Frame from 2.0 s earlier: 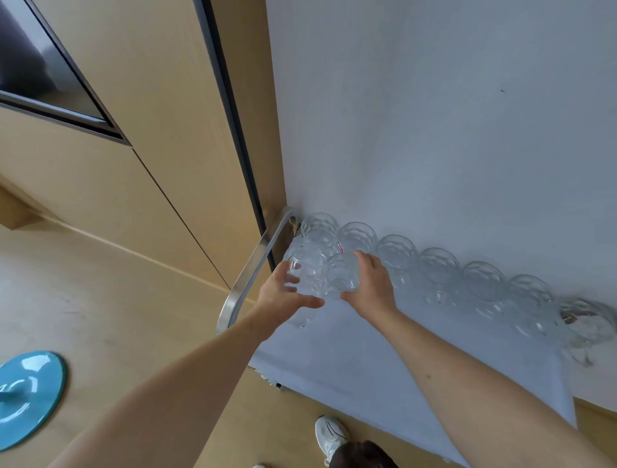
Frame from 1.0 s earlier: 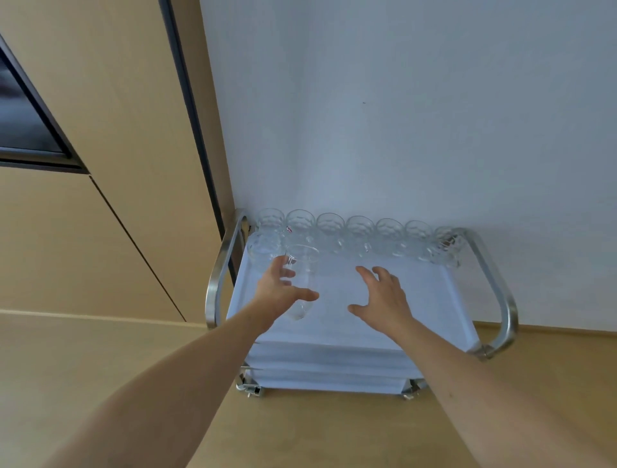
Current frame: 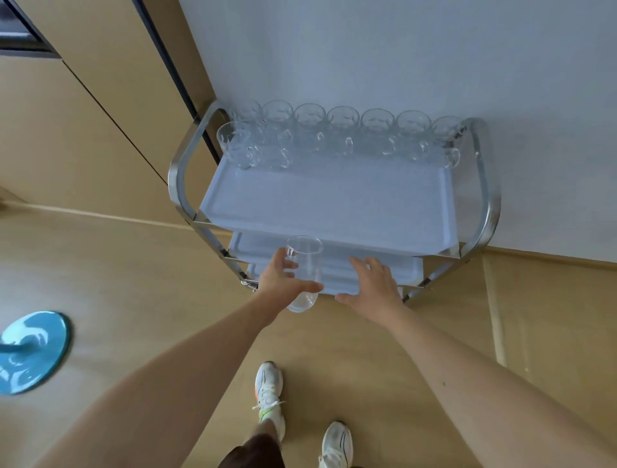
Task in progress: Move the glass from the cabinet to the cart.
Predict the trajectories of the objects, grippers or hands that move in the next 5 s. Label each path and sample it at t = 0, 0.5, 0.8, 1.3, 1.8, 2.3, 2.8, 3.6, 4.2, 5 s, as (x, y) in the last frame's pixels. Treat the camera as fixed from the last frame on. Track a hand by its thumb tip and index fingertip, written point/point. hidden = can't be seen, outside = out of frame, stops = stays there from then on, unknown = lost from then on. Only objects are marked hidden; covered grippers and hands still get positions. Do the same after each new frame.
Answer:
tall clear drinking glass: (304, 274) (294, 274) (298, 263) (305, 244) (314, 235) (352, 228) (385, 202) (381, 192) (376, 199) hidden
left hand: (323, 284)/(297, 251) (308, 280)/(291, 260) (312, 268)/(296, 249) (316, 249)/(302, 230) (326, 240)/(311, 220) (335, 229)/(334, 220) (341, 241)/(338, 227) (341, 239)/(338, 228) (342, 240)/(337, 229) (322, 269)/(320, 251)
right hand: (337, 292)/(353, 256) (318, 285)/(331, 261) (318, 267)/(330, 249) (323, 247)/(333, 232) (313, 249)/(329, 227) (344, 238)/(362, 220) (372, 207)/(396, 195) (369, 198)/(394, 185) (365, 222)/(381, 212) (346, 272)/(359, 258)

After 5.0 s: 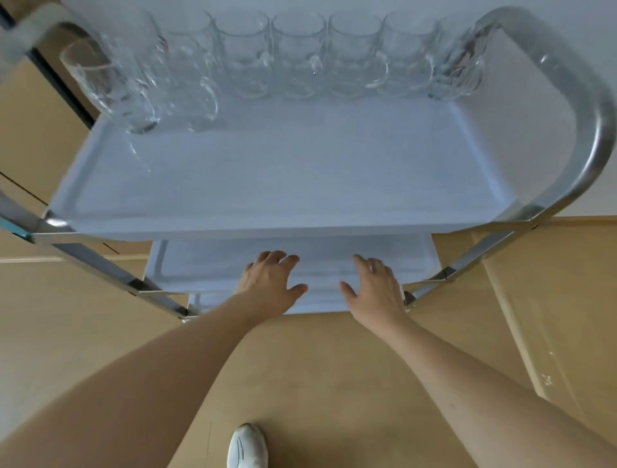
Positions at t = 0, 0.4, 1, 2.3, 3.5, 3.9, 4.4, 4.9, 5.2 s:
left hand: (304, 281)/(295, 252) (312, 283)/(294, 236) outside/(611, 33) unknown
right hand: (344, 279)/(357, 254) (373, 285)/(392, 245) outside unknown

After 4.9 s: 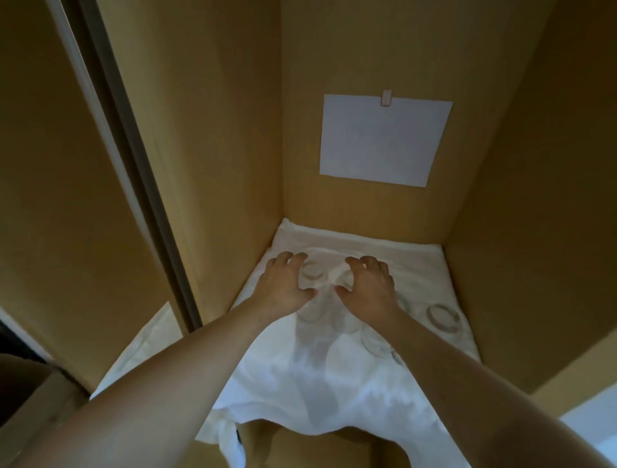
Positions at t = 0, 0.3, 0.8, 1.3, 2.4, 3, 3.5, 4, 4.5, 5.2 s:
tall clear drinking glass: (310, 291) (310, 291) (309, 284) (313, 206) (341, 230) (428, 335) outside hidden hidden hidden
tall clear drinking glass: (347, 301) (347, 301) (351, 297) (412, 225) (450, 270) (552, 446) outside hidden hidden hidden
left hand: (317, 289)/(303, 253) (326, 298)/(323, 252) (312, 295)/(320, 258) (338, 222)/(296, 203) (382, 267)/(334, 210) (490, 359)/(453, 305) unknown
right hand: (336, 284)/(348, 258) (331, 302)/(346, 260) (345, 310)/(341, 265) (391, 235)/(429, 225) (409, 275)/(453, 272) (479, 424)/(566, 418) unknown

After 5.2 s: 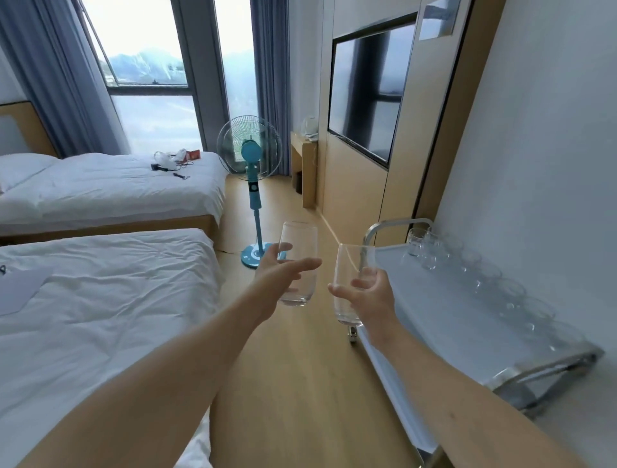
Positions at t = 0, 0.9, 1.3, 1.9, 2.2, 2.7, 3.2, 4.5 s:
tall clear drinking glass: (298, 263) (351, 221) (361, 214) (363, 230) (370, 254) (374, 289) (371, 311) (407, 330)
tall clear drinking glass: (353, 284) (383, 237) (388, 236) (384, 255) (391, 284) (395, 319) (387, 343) (433, 353)
left hand: (321, 260)/(296, 246) (367, 217)/(350, 213) (373, 212)/(361, 210) (371, 228)/(369, 228) (377, 254)/(377, 253) (380, 292)/(383, 287) (375, 317)/(379, 310) (408, 336)/(415, 324)
right hand: (328, 286)/(360, 270) (369, 231)/(389, 230) (373, 228)/(394, 230) (371, 240)/(393, 251) (378, 266)/(400, 281) (383, 298)/(408, 316) (376, 325)/(398, 340) (415, 340)/(437, 350)

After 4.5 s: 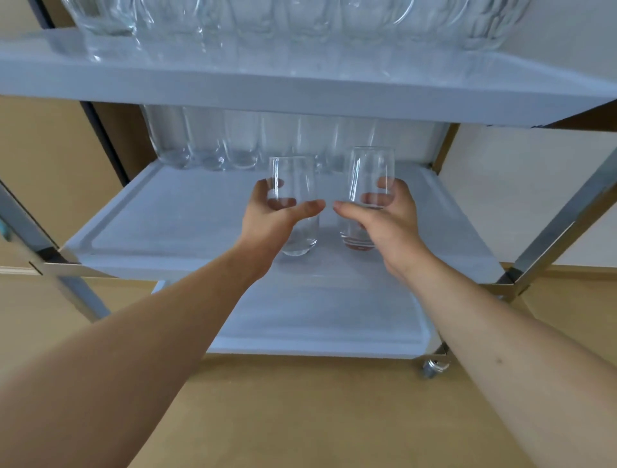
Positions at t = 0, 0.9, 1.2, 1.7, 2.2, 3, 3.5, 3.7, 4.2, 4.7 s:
tall clear drinking glass: (294, 206) (365, 176) (364, 176) (364, 176) (364, 176) (338, 166) (199, 162) (170, 156) (157, 150) (156, 148)
tall clear drinking glass: (366, 198) (424, 178) (426, 152) (421, 146) (415, 145) (403, 149) stops
left hand: (324, 205)/(288, 184) (388, 188)/(357, 155) (386, 191)/(356, 155) (387, 190)/(358, 155) (386, 191)/(358, 157) (363, 171)/(331, 145) (226, 159)/(190, 141) (197, 153)/(158, 137) (182, 150)/(141, 130) (184, 150)/(134, 130)
right hand: (333, 204)/(373, 180) (396, 179)/(437, 166) (399, 156)/(434, 142) (396, 151)/(433, 136) (394, 152)/(427, 138) (369, 196)/(374, 168) (255, 198)/(256, 170) (228, 192)/(231, 167) (206, 197)/(213, 172) (205, 198)/(215, 176)

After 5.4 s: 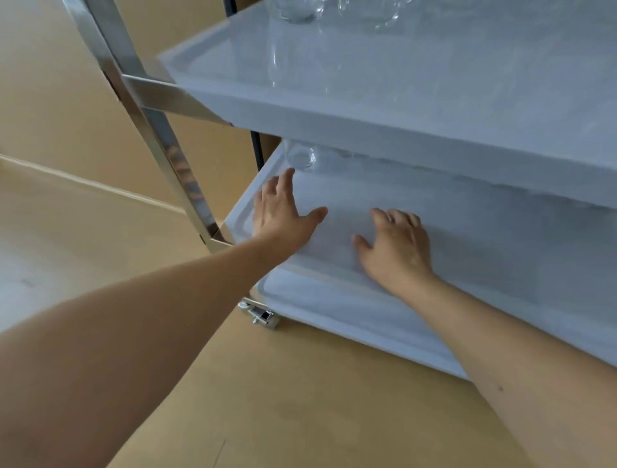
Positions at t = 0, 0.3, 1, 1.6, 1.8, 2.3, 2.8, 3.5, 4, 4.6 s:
left hand: (322, 202)/(287, 165) (337, 244)/(306, 188) unknown
right hand: (357, 233)/(375, 214) (397, 288)/(423, 257) unknown

